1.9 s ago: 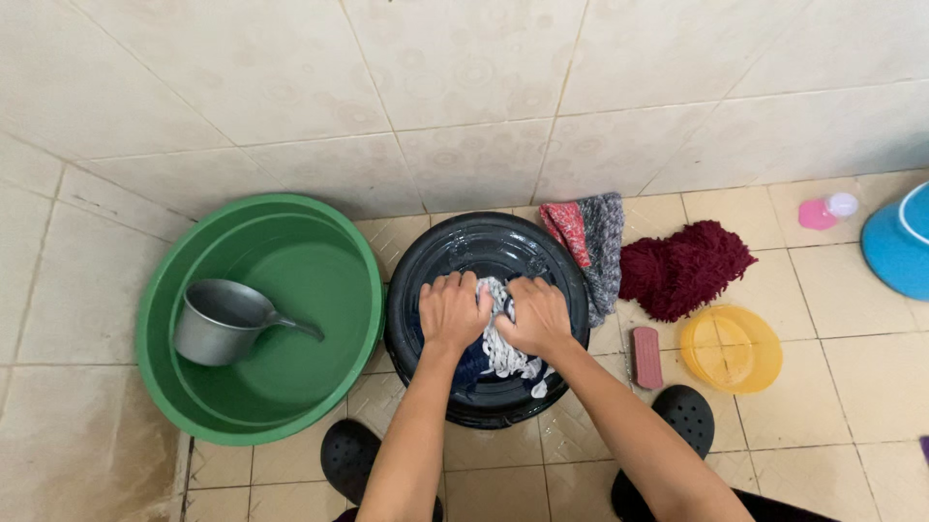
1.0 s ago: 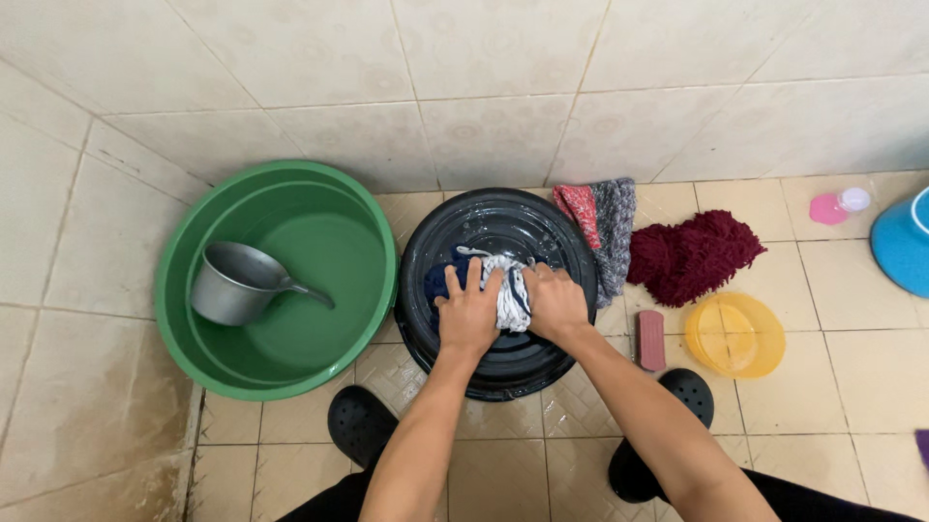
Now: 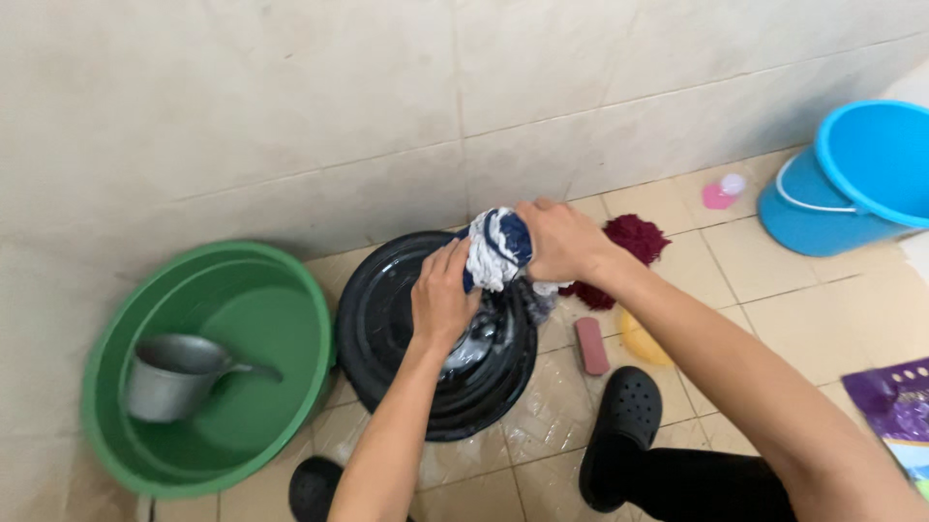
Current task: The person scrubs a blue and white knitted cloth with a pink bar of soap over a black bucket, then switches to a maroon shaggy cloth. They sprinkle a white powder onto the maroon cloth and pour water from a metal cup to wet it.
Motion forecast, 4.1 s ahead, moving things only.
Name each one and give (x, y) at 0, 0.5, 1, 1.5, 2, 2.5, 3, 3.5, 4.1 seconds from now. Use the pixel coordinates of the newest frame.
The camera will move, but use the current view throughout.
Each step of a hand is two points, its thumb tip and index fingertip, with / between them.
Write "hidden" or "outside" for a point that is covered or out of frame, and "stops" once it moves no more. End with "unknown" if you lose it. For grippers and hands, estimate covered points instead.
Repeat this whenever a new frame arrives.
blue and white knitted cloth: (495, 249) (630, 22) (567, 146) (506, 274) stops
maroon shaggy cloth: (630, 242) (630, 242) (630, 242) (606, 260) (615, 259) (647, 220) (586, 203) (440, 299) (435, 334)
left hand: (476, 288)/(467, 239) (529, 205)/(535, 197) (504, 251)/(512, 240) (584, 238)/(586, 214) (600, 258)/(592, 238) (619, 207)/(613, 197) (559, 175)/(543, 169) (391, 288)/(387, 275) (395, 376)/(395, 351)
right hand: (526, 262)/(520, 218) (563, 250)/(590, 217) (527, 283)/(556, 260) (607, 255)/(631, 236) (626, 247)/(627, 242) (674, 193)/(677, 176) (628, 159)/(622, 136) (466, 276)/(463, 264) (474, 325)/(434, 302)

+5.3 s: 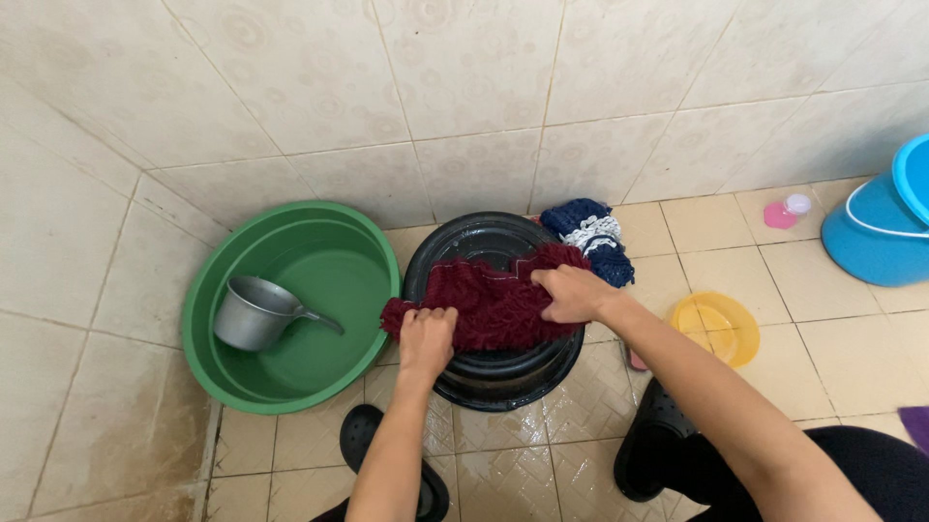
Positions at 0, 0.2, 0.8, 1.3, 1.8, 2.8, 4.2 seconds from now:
maroon shaggy cloth: (491, 303) (496, 300) (491, 285) (485, 269) (472, 274) (482, 291) (478, 274)
left hand: (441, 335)/(448, 321) (429, 315)/(432, 301) (389, 289)/(384, 271) (397, 299)/(374, 280) (332, 268)/(302, 262) (393, 263)/(374, 244) (449, 306)/(452, 296)
right hand: (548, 317)/(539, 288) (565, 307)/(558, 288) (576, 271)/(572, 251) (568, 241)/(575, 234) (620, 231)/(626, 219) (524, 236)/(535, 214) (513, 323)/(513, 294)

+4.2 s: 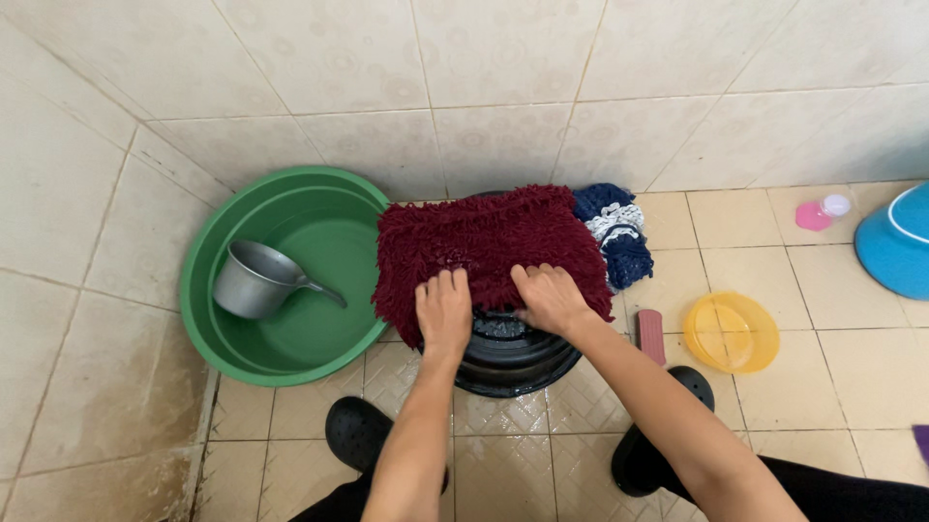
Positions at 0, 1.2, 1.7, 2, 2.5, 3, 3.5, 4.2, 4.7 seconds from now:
maroon shaggy cloth: (489, 258) (493, 266) (485, 268) (491, 265) (493, 269) (489, 278) (490, 282) (490, 287) (493, 272)
left hand: (456, 290)/(460, 280) (399, 324)/(395, 307) (349, 312)/(352, 298) (392, 348)/(389, 322) (457, 340)/(462, 337) (463, 366)/(466, 359) (465, 273)/(463, 271) (441, 224)/(442, 207) (421, 194)/(417, 185)
right hand: (523, 312)/(524, 282) (492, 352)/(489, 320) (482, 338)/(472, 317) (521, 341)/(509, 320) (567, 340)/(555, 323) (580, 354)/(569, 338) (533, 266)/(522, 249) (532, 224)/(522, 210) (514, 198)/(519, 181)

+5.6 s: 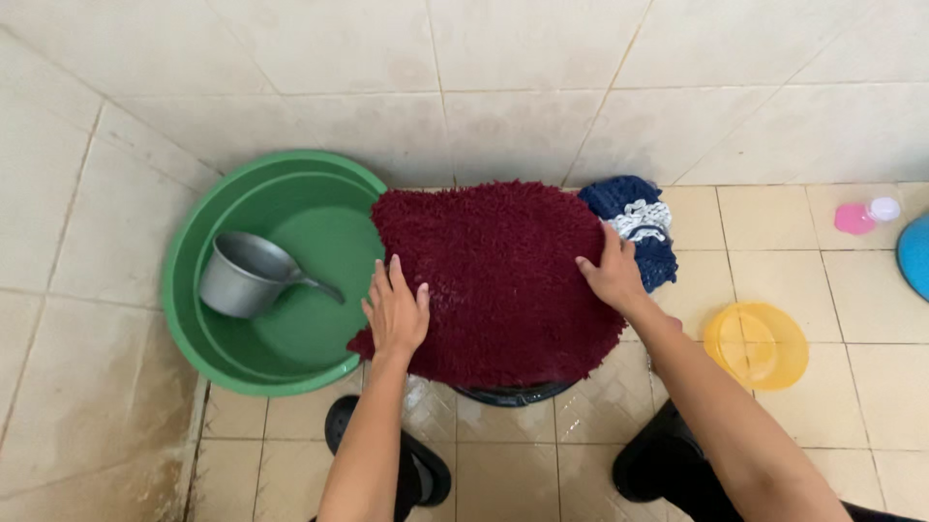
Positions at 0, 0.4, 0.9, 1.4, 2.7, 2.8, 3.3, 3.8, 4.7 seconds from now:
maroon shaggy cloth: (496, 284) (497, 286) (495, 288) (495, 287) (506, 295) (502, 297) (499, 290) (506, 303) (507, 288)
left hand: (425, 289)/(392, 257) (450, 382)/(459, 326) (398, 370)/(412, 339) (444, 378)/(459, 347) (492, 266)/(482, 235) (496, 265)/(484, 229) (515, 273)/(499, 234) (539, 291)/(526, 249) (546, 258)/(536, 220)
right hand: (579, 261)/(608, 221) (595, 302)/(633, 281) (588, 310)/(605, 282) (595, 337)/(620, 305) (595, 214)/(614, 203) (588, 210)/(610, 198) (574, 223)/(591, 218) (599, 245)/(619, 234) (594, 217)/(608, 206)

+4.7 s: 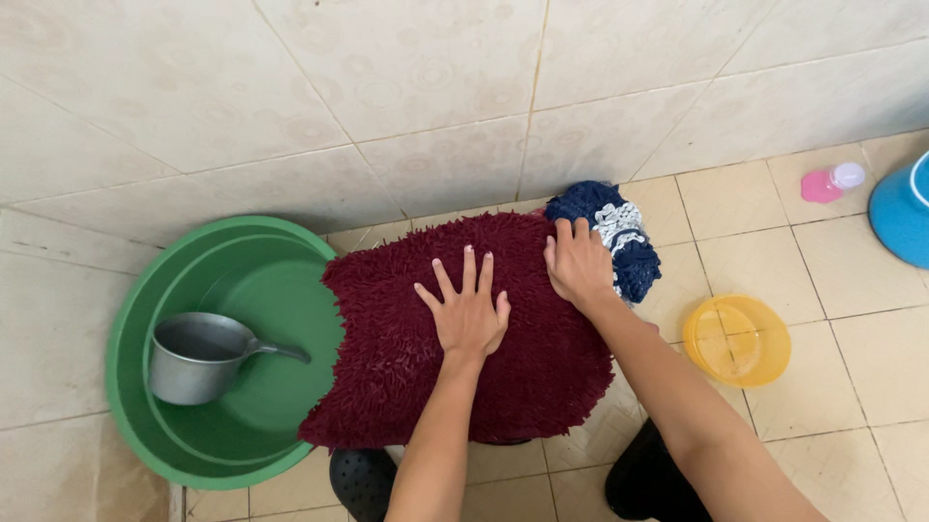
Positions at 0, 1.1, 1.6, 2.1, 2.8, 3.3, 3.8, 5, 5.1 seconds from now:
maroon shaggy cloth: (467, 331) (467, 331) (464, 323) (470, 321) (467, 329) (460, 332) (466, 351) stops
yellow plastic bowl: (736, 339) (736, 339) (736, 339) (736, 339) (736, 339) (736, 339) (736, 339) (675, 272) (645, 260)
left hand: (502, 294)/(486, 254) (502, 313)/(480, 271) (519, 406)/(502, 351) (468, 413)/(503, 375) (501, 451)/(506, 398) (556, 378)/(551, 345) (681, 338)/(681, 313) (641, 287)/(626, 281) (609, 281)/(593, 276)
right hand: (548, 241)/(560, 226) (561, 226)/(563, 203) (524, 419)/(521, 387) (584, 412)/(562, 376) (590, 440)/(582, 406) (612, 366)/(611, 352) (773, 336)/(778, 324) (724, 300)/(728, 272) (694, 291)/(695, 262)

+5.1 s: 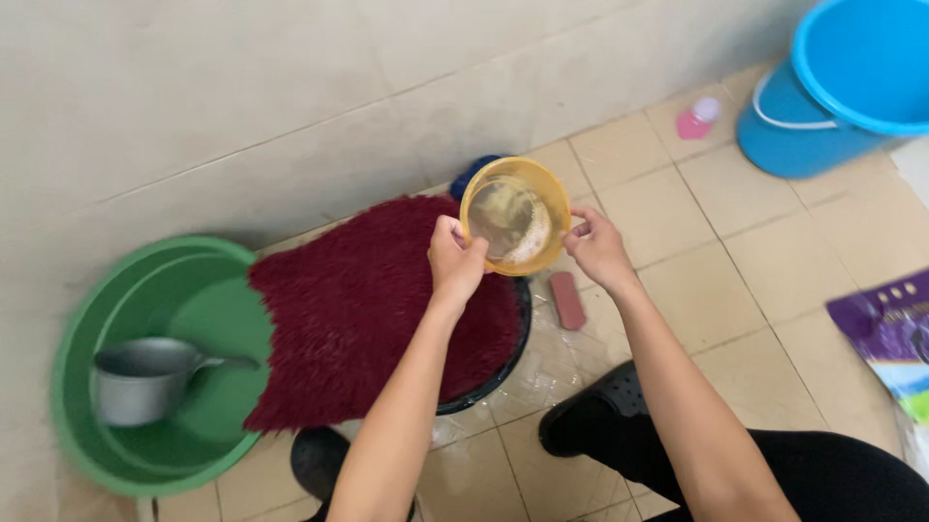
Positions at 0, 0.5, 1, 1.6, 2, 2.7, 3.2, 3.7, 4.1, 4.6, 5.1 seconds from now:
yellow plastic bowl: (515, 216) (335, 235) (266, 259) (214, 287) (196, 280) (188, 280) (169, 291) (189, 327) (190, 362) (231, 368) (298, 364)
left hand: (481, 238)/(466, 236) (321, 263)/(296, 272) (261, 290)/(232, 303) (215, 322)/(185, 337) (204, 316)/(175, 333) (202, 317)/(172, 333) (186, 329)/(154, 347) (199, 364)/(167, 381) (197, 402)/(161, 419) (236, 409)/(199, 425) (294, 409)/(261, 417)
right hand: (565, 237)/(565, 212) (440, 254)/(423, 213) (384, 266)/(350, 226) (337, 296)/(303, 253) (326, 297)/(292, 256) (314, 301)/(282, 261) (313, 301)/(284, 260) (322, 308)/(281, 272) (321, 338)/(280, 303) (362, 339)/(321, 307) (417, 351)/(381, 315)

